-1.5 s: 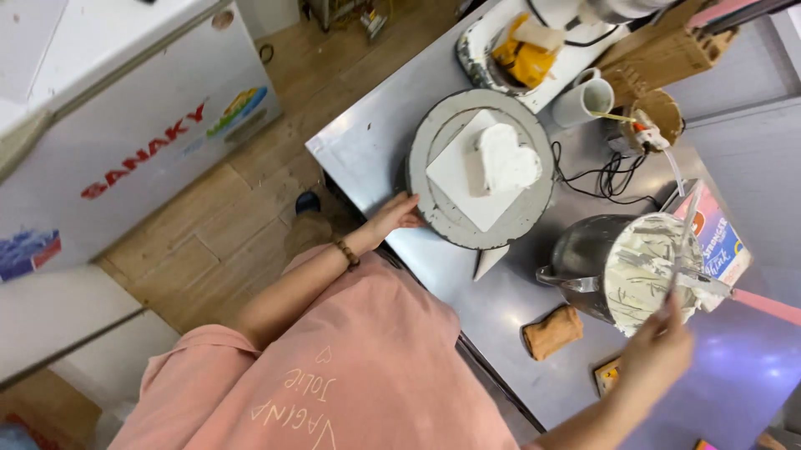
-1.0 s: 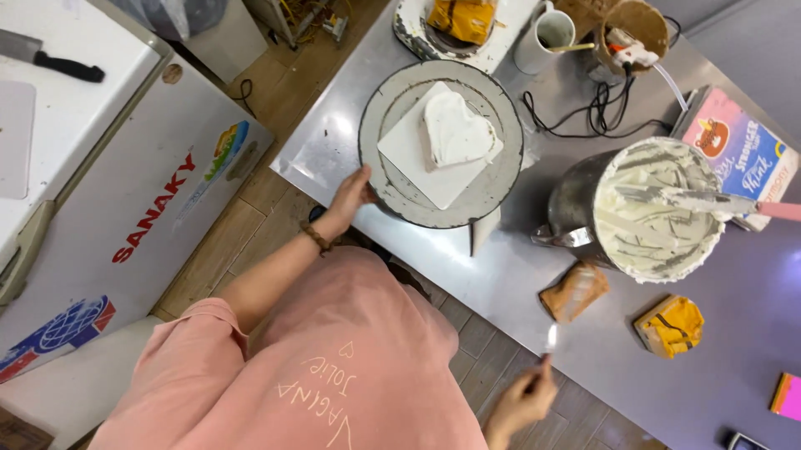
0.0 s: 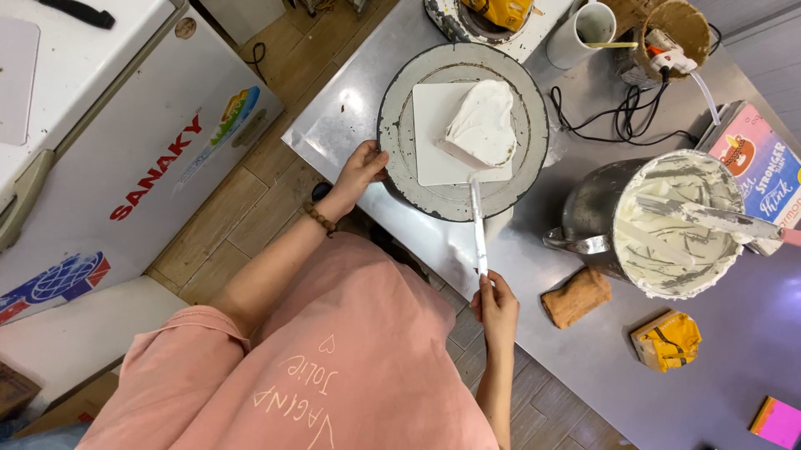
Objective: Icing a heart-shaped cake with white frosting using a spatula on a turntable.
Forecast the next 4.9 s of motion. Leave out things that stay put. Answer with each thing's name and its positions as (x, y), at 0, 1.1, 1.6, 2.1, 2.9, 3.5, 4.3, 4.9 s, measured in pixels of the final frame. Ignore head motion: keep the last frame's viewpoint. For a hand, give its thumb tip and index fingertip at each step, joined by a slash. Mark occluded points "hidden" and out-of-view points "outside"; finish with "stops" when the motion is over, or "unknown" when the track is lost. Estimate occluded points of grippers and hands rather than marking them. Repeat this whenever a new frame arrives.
metal icing spatula with wooden handle: (481, 250) (552, 158) (516, 129) (495, 127) (453, 92) (446, 66) (452, 68) (562, 119)
white heart-shaped cake on square board: (482, 125) (493, 115) (496, 120) (488, 110) (476, 107) (474, 112) (485, 110) (488, 117)
left hand: (385, 151)/(385, 144) (421, 183)/(427, 177) (418, 175)/(423, 168) (419, 182)/(425, 175) (431, 202)/(437, 192) (429, 203)/(438, 196) (424, 188)/(431, 181) (400, 165)/(406, 163)
right hand: (483, 277)/(478, 273) (588, 163)/(572, 144) (553, 111)/(537, 112) (533, 104)/(510, 107) (485, 69)/(471, 72) (482, 46)/(471, 51) (485, 54)/(478, 59) (601, 176)/(591, 139)

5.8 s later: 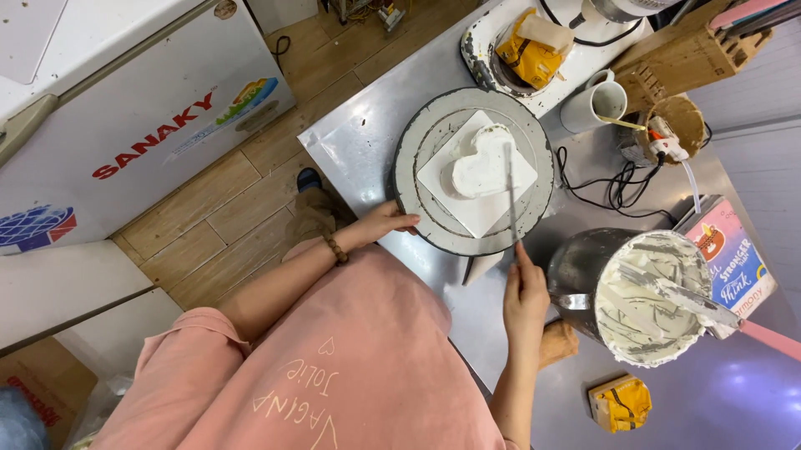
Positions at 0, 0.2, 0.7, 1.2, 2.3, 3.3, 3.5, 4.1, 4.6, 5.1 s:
metal icing spatula with wooden handle: (513, 222) (492, 229) (533, 249) (520, 242) (528, 241) (491, 238) (531, 240) (513, 235) (500, 229) (502, 229)
left hand: (416, 217)/(419, 213) (418, 221)/(421, 219) (381, 166)/(383, 149) (396, 188)/(402, 180) (400, 238)/(413, 224) (403, 224)/(411, 233) (396, 210)/(411, 219) (408, 216)/(411, 231) (407, 216)/(416, 229) (406, 208)/(413, 221)
right hand: (514, 267)/(519, 245) (505, 275)/(507, 249) (526, 281)/(531, 258) (514, 278)/(517, 256) (523, 274)/(525, 254) (499, 266)/(500, 245) (522, 279)/(529, 260) (511, 270)/(517, 250) (502, 267)/(508, 246) (499, 269)/(506, 246)

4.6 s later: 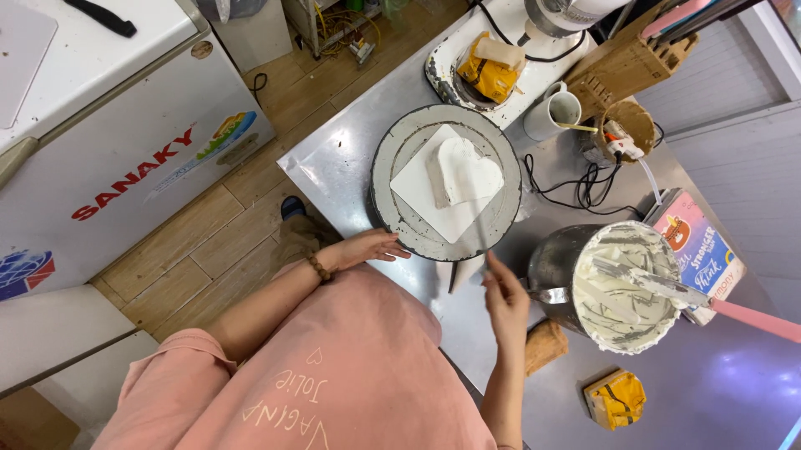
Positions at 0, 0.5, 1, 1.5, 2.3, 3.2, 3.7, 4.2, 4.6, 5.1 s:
metal icing spatula with wooden handle: (484, 240) (485, 239) (540, 274) (552, 365) (527, 333) (504, 263) (494, 254) (488, 254) (478, 255) (502, 288)
left hand: (395, 235)/(404, 247) (393, 227)/(401, 239) (391, 212)/(394, 217) (386, 204)/(386, 214) (386, 206)/(390, 213) (417, 220)/(420, 185) (416, 224)/(419, 189) stops
right hand: (490, 276)/(494, 255) (487, 278)/(491, 256) (527, 301)/(543, 284) (514, 392)/(537, 379) (505, 359)/(529, 347) (511, 284)/(501, 289) (498, 266)/(490, 271) (493, 271)/(486, 275) (484, 269)/(475, 274) (513, 310)/(504, 317)

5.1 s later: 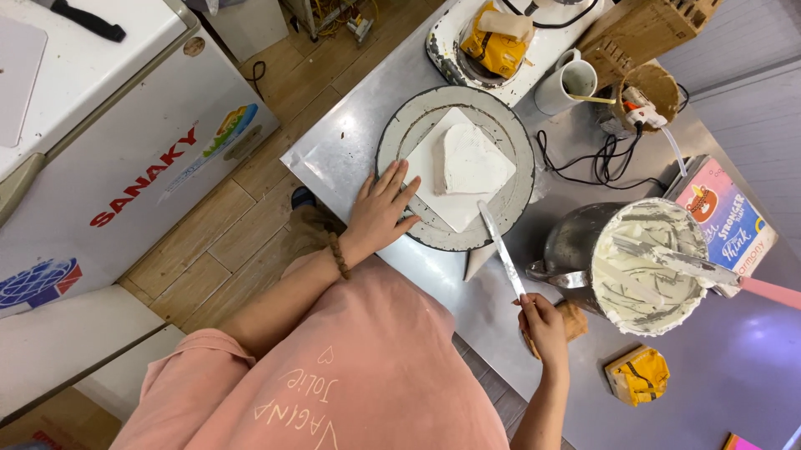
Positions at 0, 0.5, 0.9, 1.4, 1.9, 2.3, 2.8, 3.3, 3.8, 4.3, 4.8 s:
metal icing spatula with wooden handle: (511, 273) (487, 261) (491, 263) (530, 262) (523, 228) (511, 225) (506, 233) (505, 218) (505, 223) (487, 269) (495, 268)
left hand: (418, 218)/(417, 178) (418, 220)/(416, 179) (417, 221)/(416, 180) (417, 221)/(416, 180) (418, 230)/(415, 190) (418, 239)/(416, 200) (423, 242)/(420, 207) (427, 259)/(429, 239) (415, 246)/(415, 232) (419, 261)/(425, 245) (414, 254)/(419, 243)
right hand: (523, 295)/(513, 303) (502, 280)/(494, 291) (509, 283)/(501, 293) (537, 287)/(528, 293) (522, 268)/(532, 246) (512, 267)/(517, 244) (505, 272)/(510, 250) (511, 265)/(517, 244) (511, 264)/(517, 244) (499, 306)/(503, 285) (500, 294)/(506, 274)

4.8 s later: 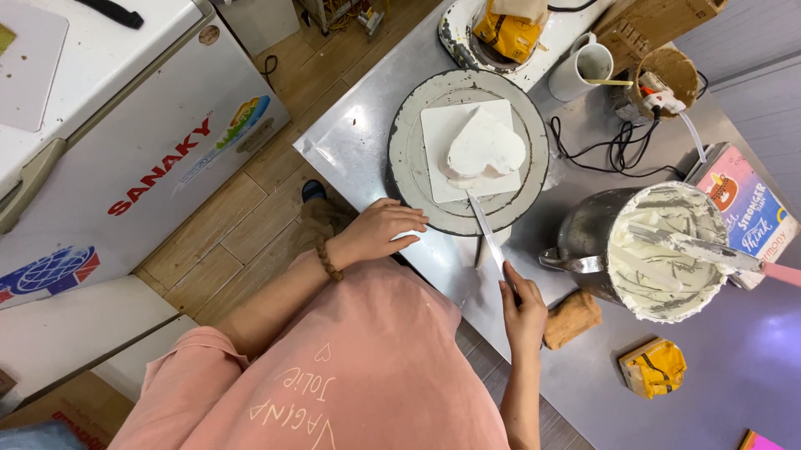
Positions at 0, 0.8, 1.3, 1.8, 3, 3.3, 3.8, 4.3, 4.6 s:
metal icing spatula with wooden handle: (498, 256) (514, 257) (537, 193) (550, 133) (496, 135) (492, 129) (488, 136) (483, 121) (481, 112)
left hand: (417, 240)/(422, 230) (416, 240)/(422, 230) (412, 223)/(414, 215) (432, 239)/(439, 225) (432, 232)/(436, 224) (432, 231)/(436, 225) (422, 208)/(425, 192) (434, 231)/(441, 215) (434, 234)/(440, 216)
right hand: (502, 282)/(509, 262) (533, 288)/(534, 268) (593, 236)/(572, 201) (596, 150)/(580, 123) (528, 123)/(501, 125) (523, 121)/(508, 125) (510, 128)/(493, 133) (503, 114)/(495, 120) (506, 98)/(485, 101)

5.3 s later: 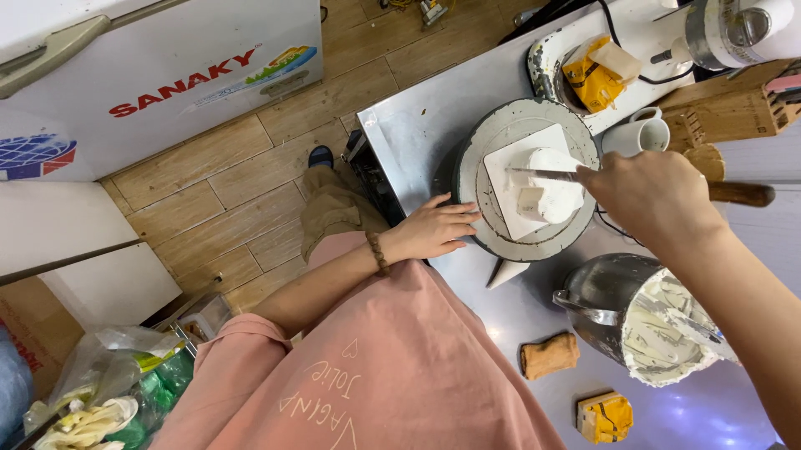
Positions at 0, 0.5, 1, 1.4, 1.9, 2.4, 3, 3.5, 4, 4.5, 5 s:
metal icing spatula with wooden handle: (581, 177) (579, 169) (569, 163) (571, 161) (573, 147) (561, 164) (575, 165) (567, 160) (578, 174) (575, 184) (574, 184)
left hand: (463, 247)/(469, 234) (461, 249)/(470, 237) (461, 251)/(469, 239) (460, 253)/(468, 242) (462, 266)/(472, 255) (460, 262)/(471, 252) (463, 240)/(470, 229) (460, 243)/(466, 234) stops
right hand: (606, 184)/(581, 174) (618, 171)/(584, 155) (606, 169)/(588, 149) (598, 166)/(598, 154) (605, 156)/(609, 152) (592, 168)/(596, 167) (608, 169)/(607, 161) (601, 165)/(591, 150) (607, 178)/(612, 173) (609, 189)/(614, 204) (607, 188)/(611, 195)

